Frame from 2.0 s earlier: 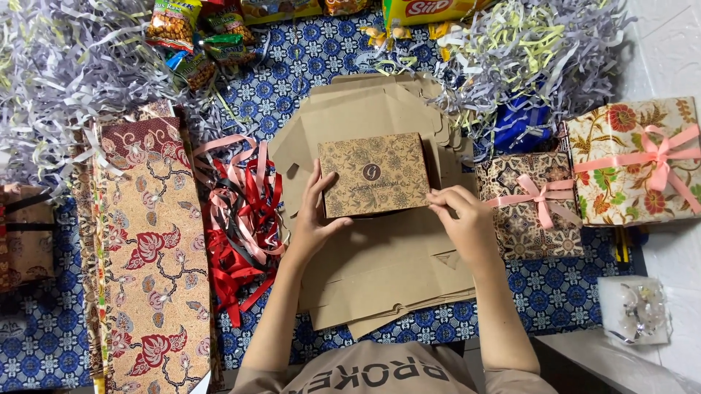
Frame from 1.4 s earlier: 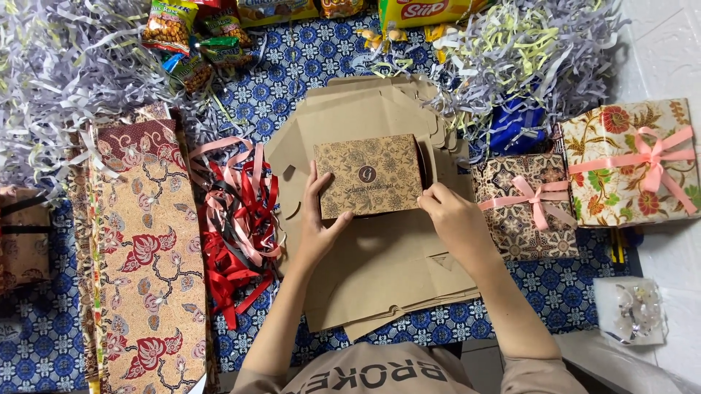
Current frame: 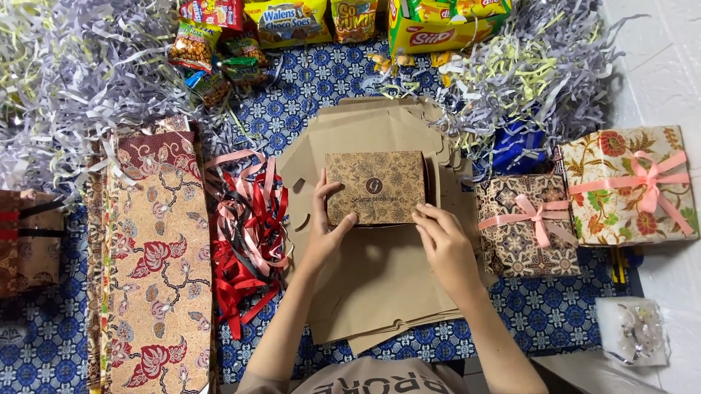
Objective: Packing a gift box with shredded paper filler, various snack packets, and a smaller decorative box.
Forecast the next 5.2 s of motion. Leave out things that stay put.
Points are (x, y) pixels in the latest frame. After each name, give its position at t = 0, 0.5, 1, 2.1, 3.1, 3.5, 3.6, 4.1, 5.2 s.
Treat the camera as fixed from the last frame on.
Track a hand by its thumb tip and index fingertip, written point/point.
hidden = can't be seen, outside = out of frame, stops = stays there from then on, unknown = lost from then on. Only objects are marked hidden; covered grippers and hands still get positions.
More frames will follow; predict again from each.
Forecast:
brown floral-print cardboard box: (376, 189) (375, 189) (373, 183) (373, 182) (372, 184) (373, 185) (373, 184) (375, 185) (370, 176)
left hand: (358, 218)/(341, 188) (357, 219)/(340, 187) (356, 214)/(337, 179) (357, 212)/(338, 180) (356, 212)/(340, 183) (366, 230)/(354, 197) (362, 225)/(353, 198) (365, 228)/(348, 191) (356, 216)/(339, 193)
right hand: (417, 227)/(413, 218) (429, 225)/(427, 217) (420, 218)/(419, 218) (381, 225)/(387, 196) (384, 225)/(393, 188) (386, 222)/(391, 193) (387, 219)/(391, 193) (394, 218)/(438, 177) (390, 212)/(406, 181)

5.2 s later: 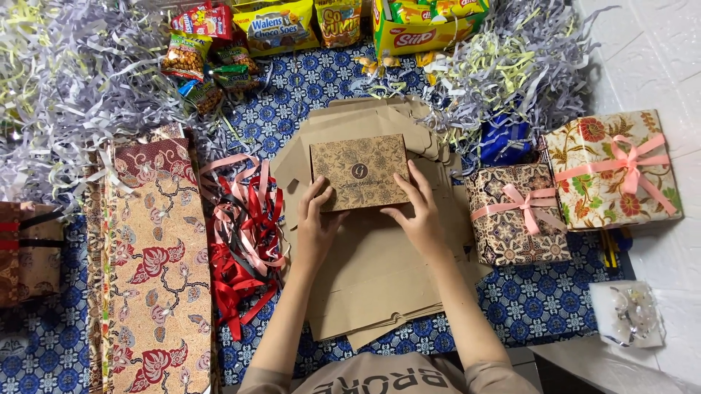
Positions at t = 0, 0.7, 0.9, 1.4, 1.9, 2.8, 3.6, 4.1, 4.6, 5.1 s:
brown floral-print cardboard box: (360, 173) (361, 174) (362, 173) (359, 173) (358, 172) (362, 170) (357, 164) (347, 166) stops
tan wrapping paper with red leaf pattern: (160, 274) (160, 274) (160, 274) (160, 274) (160, 274) (160, 274) (160, 274) (160, 274) (162, 268) (175, 258)
left hand: (349, 213)/(331, 190) (318, 161)/(300, 143) (339, 160)/(317, 135) (355, 168)/(351, 139) (351, 167)/(348, 137) (335, 171)/(310, 148) (298, 164)/(287, 144) (193, 212)/(191, 197) (163, 233)/(150, 219) (142, 234)/(130, 229)
right hand: (382, 207)/(395, 175) (407, 152)/(415, 139) (383, 156)/(407, 129) (357, 164)/(356, 139) (362, 165)/(363, 138) (392, 157)/(411, 144) (392, 137)/(394, 114) (225, 202)/(221, 196) (183, 204)/(199, 178) (201, 191)/(215, 191)

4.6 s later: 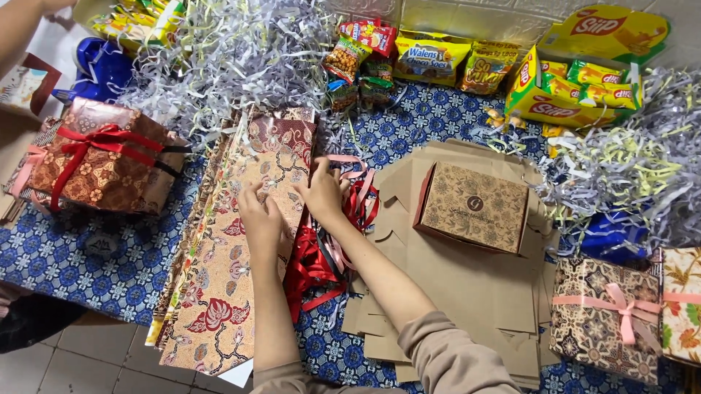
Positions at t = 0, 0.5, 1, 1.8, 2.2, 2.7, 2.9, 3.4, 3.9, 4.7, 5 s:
brown floral-print cardboard box: (473, 208) (473, 208) (473, 208) (473, 208) (447, 196) (443, 193) (454, 195) (426, 179) (441, 149) (445, 125) (445, 125)
tan wrapping paper with red leaf pattern: (250, 232) (262, 227) (303, 198) (528, 246) (486, 240) (486, 243) (501, 247) (502, 253) stops
left hand: (268, 202)/(262, 185) (252, 197)/(242, 187) (261, 197)/(260, 200) (434, 203)/(441, 197) (441, 196)/(423, 179) (433, 186)/(422, 172) (426, 182)/(415, 168) (381, 177)/(373, 162) (402, 144)/(395, 132) (423, 191)/(427, 172) (465, 271)/(478, 260)
right hand: (292, 183)/(313, 165) (310, 178)/(319, 182) (357, 178)/(362, 164) (589, 226)/(613, 212) (538, 212)/(558, 209) (537, 222)/(569, 208) (558, 229)/(595, 211) (420, 238)/(426, 206) (439, 184)/(433, 159) (480, 169)/(492, 143) (535, 273)/(544, 256)

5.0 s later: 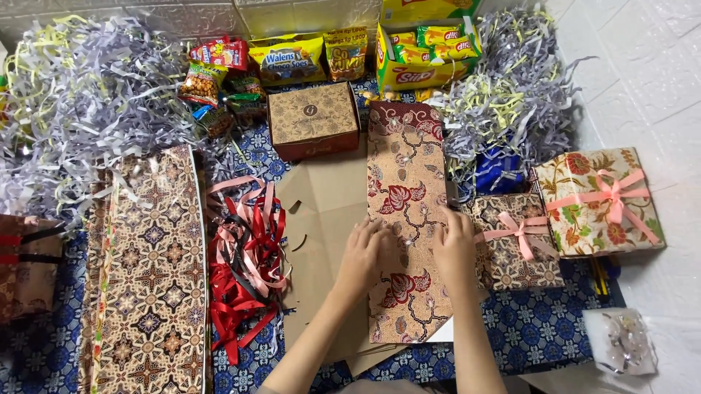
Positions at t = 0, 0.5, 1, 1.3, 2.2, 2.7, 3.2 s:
tan wrapping paper with red leaf pattern: (409, 219) (408, 219) (408, 222) (419, 227) (390, 249) (396, 264) (386, 268)
left hand: (383, 247)/(390, 234) (388, 253)/(388, 230) (387, 248)/(385, 229) (401, 251)/(401, 235) (341, 250)/(323, 230) (346, 293)/(333, 280) (301, 265)/(292, 252)
right hand: (438, 227)/(442, 209) (435, 246)/(450, 226) (442, 256)/(454, 223) (441, 264)/(447, 233) (375, 233)/(372, 209) (382, 257)/(377, 232) (359, 272)/(364, 240)

